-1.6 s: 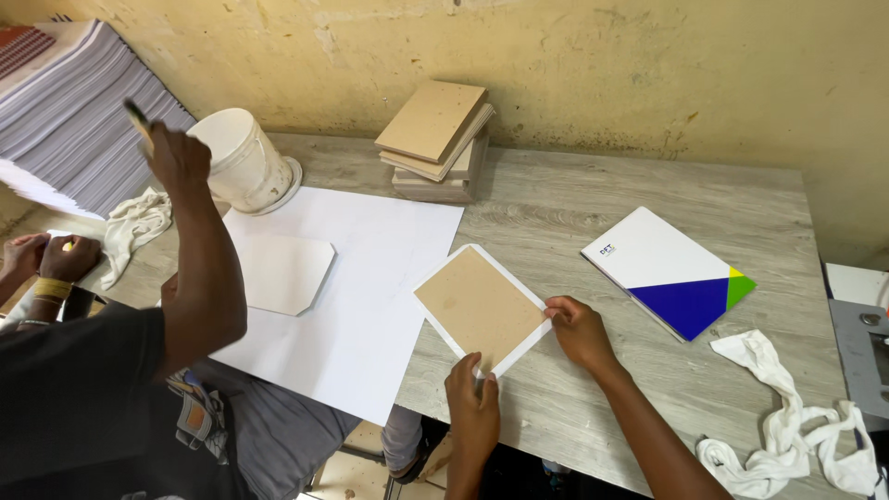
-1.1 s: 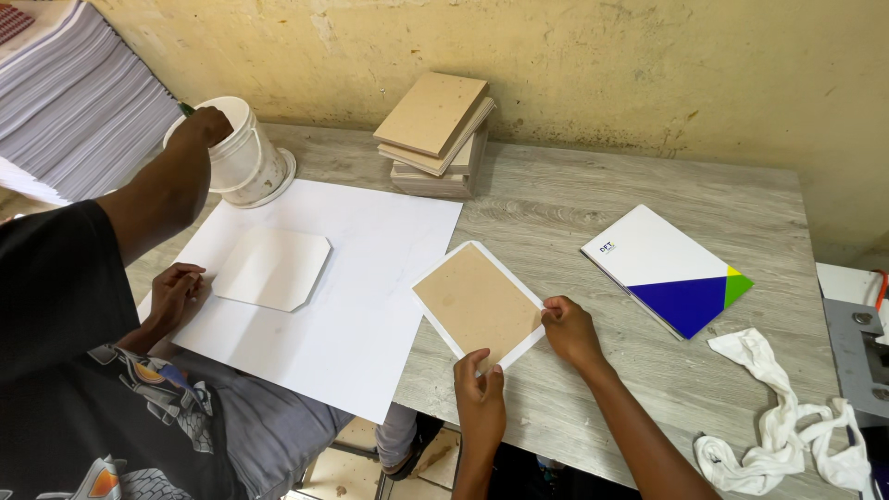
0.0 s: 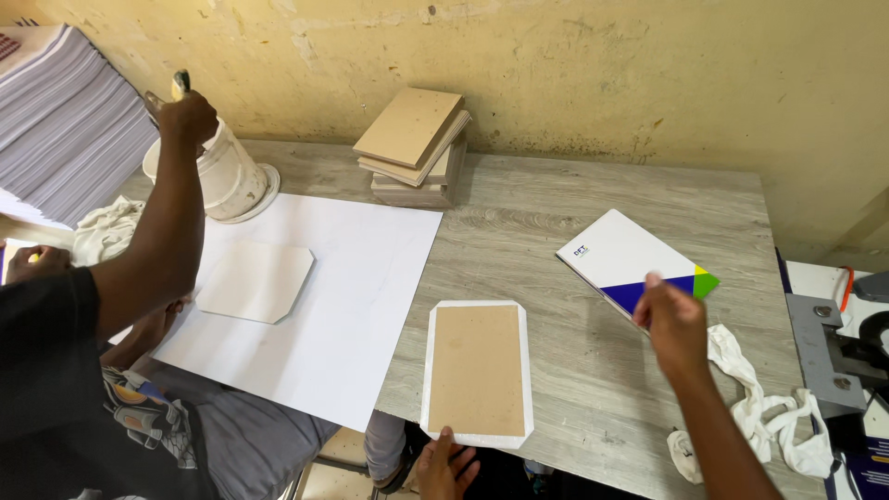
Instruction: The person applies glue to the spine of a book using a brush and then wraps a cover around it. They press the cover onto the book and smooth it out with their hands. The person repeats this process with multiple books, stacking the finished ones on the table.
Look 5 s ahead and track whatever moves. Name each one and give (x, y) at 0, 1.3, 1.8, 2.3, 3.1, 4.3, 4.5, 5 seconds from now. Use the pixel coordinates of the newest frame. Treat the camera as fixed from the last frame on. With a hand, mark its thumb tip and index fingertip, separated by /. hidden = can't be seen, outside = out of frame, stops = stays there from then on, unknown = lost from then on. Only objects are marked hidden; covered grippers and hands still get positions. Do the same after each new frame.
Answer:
brown board with printed cover paper: (476, 372) (547, 452) (563, 439) (562, 415) (565, 424) (561, 425) (560, 424) (556, 419)
long white cloth rag: (753, 410) (753, 410) (753, 410) (753, 410) (753, 410) (705, 381) (713, 379) (701, 379)
left hand: (444, 427)/(451, 440) (481, 414)/(496, 393) (509, 393)/(514, 375) (525, 358)/(533, 343) (590, 412)/(606, 388) (579, 416)/(586, 368) (578, 416)/(585, 381) (584, 413)/(577, 369)
right hand: (652, 275)/(636, 316) (581, 435)/(575, 408) (609, 427)/(607, 401) (610, 408)/(617, 376) (632, 473)/(642, 430) (657, 433)/(649, 445) (649, 422)/(646, 440) (643, 426)/(639, 436)

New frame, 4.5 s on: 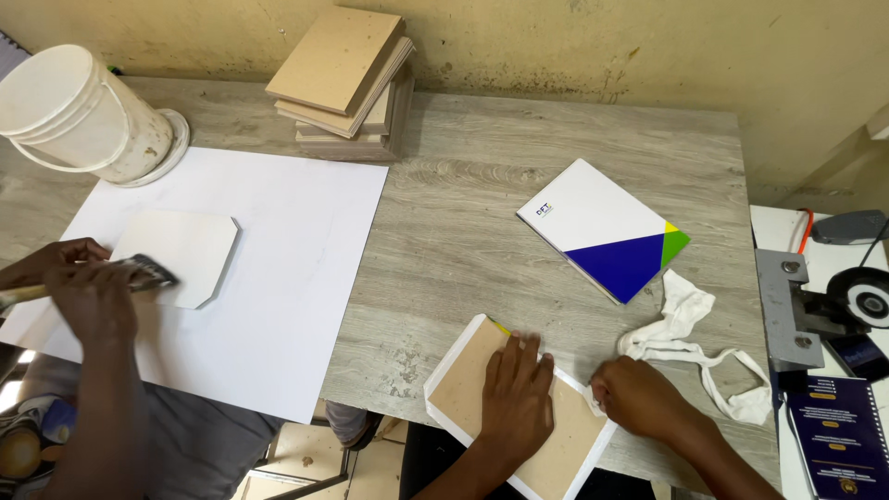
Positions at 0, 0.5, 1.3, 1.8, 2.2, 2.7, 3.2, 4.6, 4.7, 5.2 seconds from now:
brown board with printed cover paper: (521, 410) (517, 409) (519, 399) (518, 404) (523, 405) (524, 413) (525, 407) (530, 364) stops
long white cloth rag: (681, 347) (667, 344) (627, 318) (614, 330) (604, 322) (641, 342) (705, 322) (703, 340) stops
left hand: (541, 393)/(548, 357) (547, 392)/(540, 346) (522, 381)/(514, 345) (517, 381)/(505, 348) (519, 388)/(514, 369) (517, 384)/(514, 374) (473, 438)/(460, 442) (484, 322)/(487, 307) (484, 322)/(485, 312) (493, 319)/(496, 310)
right hand: (614, 394)/(610, 413) (606, 396)/(603, 407) (521, 332)/(525, 336) (576, 373)/(585, 383) (506, 319)/(505, 326) (585, 393)/(597, 397) (645, 361)/(651, 357) (563, 356)/(560, 313) (563, 357)/(557, 314) (516, 348)/(511, 313)

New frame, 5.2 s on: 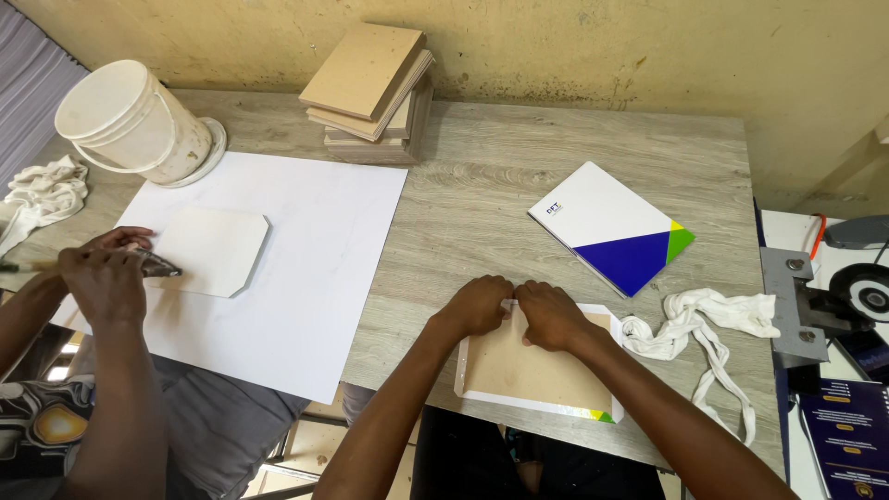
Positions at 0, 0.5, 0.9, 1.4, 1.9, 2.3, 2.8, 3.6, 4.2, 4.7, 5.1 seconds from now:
brown board with printed cover paper: (539, 361) (533, 366) (530, 366) (523, 377) (525, 373) (525, 373) (523, 375) (516, 367) (526, 378) (526, 377) (531, 404)
long white cloth rag: (697, 331) (697, 331) (697, 331) (697, 331) (631, 314) (622, 305) (636, 303) (545, 276) (676, 333) (699, 332) (699, 332)
left hand: (505, 314)/(509, 306) (502, 318)/(502, 306) (489, 315)/(492, 316) (554, 359)/(554, 324) (547, 362)/(550, 343) (549, 362)/(545, 343) (547, 359)/(522, 314) (530, 353)/(507, 336) (519, 346)/(504, 343) (533, 413)/(550, 447) (539, 461)/(531, 480)
right hand: (527, 341)/(522, 308) (566, 366)/(574, 325) (559, 360)/(570, 324) (585, 367)/(587, 346) (554, 333)/(548, 332) (549, 331)/(546, 334) (579, 353)/(577, 356) (495, 308)/(492, 314) (643, 377)/(642, 380) (575, 322)/(572, 325) (509, 315)/(518, 334)

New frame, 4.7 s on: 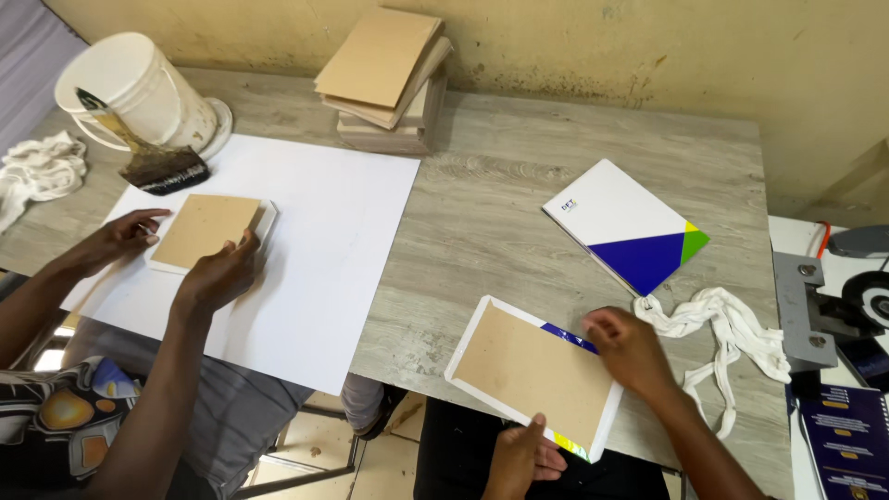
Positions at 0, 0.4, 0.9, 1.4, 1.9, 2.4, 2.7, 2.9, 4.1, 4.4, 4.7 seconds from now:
brown board with printed cover paper: (535, 378) (543, 405) (586, 461) (603, 473) (612, 478) (617, 479) (610, 442) (570, 408) (561, 469) (524, 459) (522, 433)
left hand: (541, 414)/(557, 448) (548, 462)/(539, 480) (503, 401)/(508, 413) (512, 408)/(518, 416) (536, 410)/(528, 428) (558, 418)/(561, 423) (446, 435)/(530, 397) (504, 415)/(524, 389) (562, 395)/(541, 421) (542, 370)/(547, 390) (513, 351)/(514, 376)
right hand: (587, 324)/(583, 327) (523, 314)/(531, 335) (520, 405)/(518, 411) (529, 416)/(529, 417) (543, 425)/(545, 428) (550, 423)/(568, 443) (618, 365)/(619, 382) (642, 330)/(629, 340) (574, 396)/(573, 395) (564, 386)/(544, 373) (562, 375)/(551, 334)

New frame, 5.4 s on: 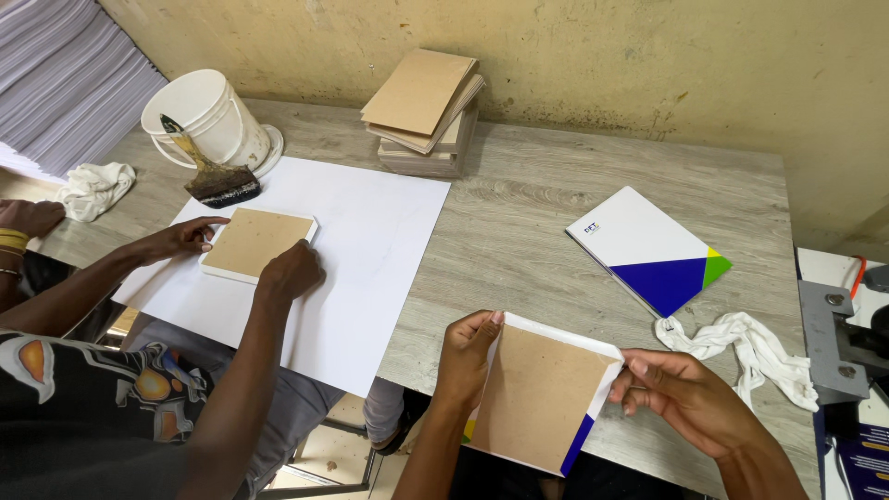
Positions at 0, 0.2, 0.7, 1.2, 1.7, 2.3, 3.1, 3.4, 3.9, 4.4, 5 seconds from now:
brown board with printed cover paper: (540, 394) (544, 400) (554, 404) (546, 396) (557, 397) (511, 406) (508, 405) (502, 404) (507, 405) (508, 414) (512, 411)
long white cloth rag: (740, 347) (740, 347) (740, 347) (740, 347) (740, 347) (733, 348) (625, 331) (615, 336) (618, 333) (660, 382) (727, 380)
left hand: (501, 310)/(497, 344) (506, 314)/(503, 344) (521, 321)/(503, 338) (555, 343)/(525, 302) (569, 346)/(562, 313) (547, 384)/(557, 355) (514, 391)/(543, 368) (513, 381)/(540, 367) (515, 381)/(540, 367) (510, 381)/(533, 361) (454, 417)/(446, 402)
right hand: (637, 366)/(611, 361) (623, 359)/(616, 380) (602, 333)/(595, 336) (581, 355)/(597, 323) (574, 350)/(584, 331) (661, 347)/(659, 324) (547, 346)/(537, 352) (568, 376)/(560, 379) (537, 327)/(528, 332) (607, 432)/(605, 435) (631, 388)/(622, 377)

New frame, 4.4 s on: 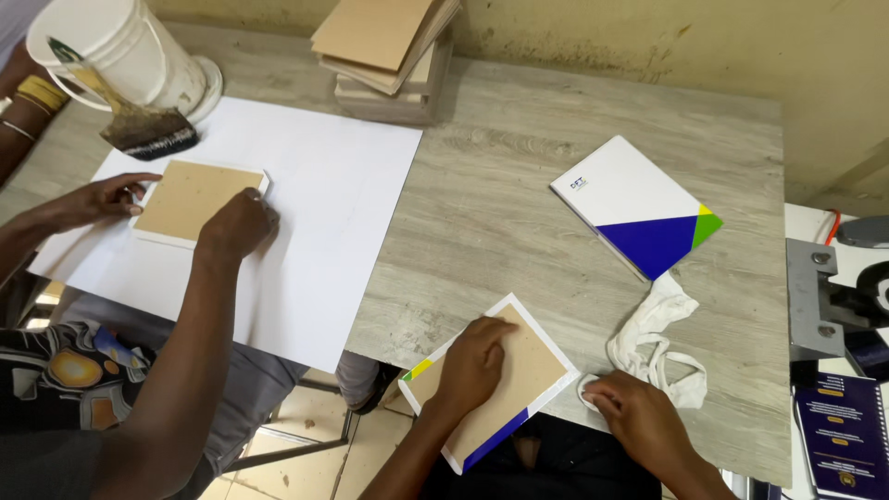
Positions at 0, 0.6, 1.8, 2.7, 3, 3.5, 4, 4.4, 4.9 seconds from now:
brown board with printed cover paper: (489, 382) (493, 379) (616, 478) (603, 481) (599, 480) (579, 438) (578, 476) (591, 481) (595, 487)
long white cloth rag: (650, 350) (718, 349) stops
left hand: (491, 347)/(517, 327) (432, 388)/(424, 371) (537, 415)/(537, 431) (567, 428)/(564, 438) (545, 413)/(560, 394) (526, 405)/(537, 413) (556, 427)/(571, 447) (568, 429)/(563, 440) (576, 437)/(583, 442)
right hand: (589, 397)/(587, 399) (620, 358)/(611, 345) (544, 415)/(534, 418) (556, 434)/(583, 452) (589, 422)/(587, 445) (718, 394)/(640, 351) (564, 424)/(574, 428) (562, 424)/(561, 429) (584, 430)/(592, 432)

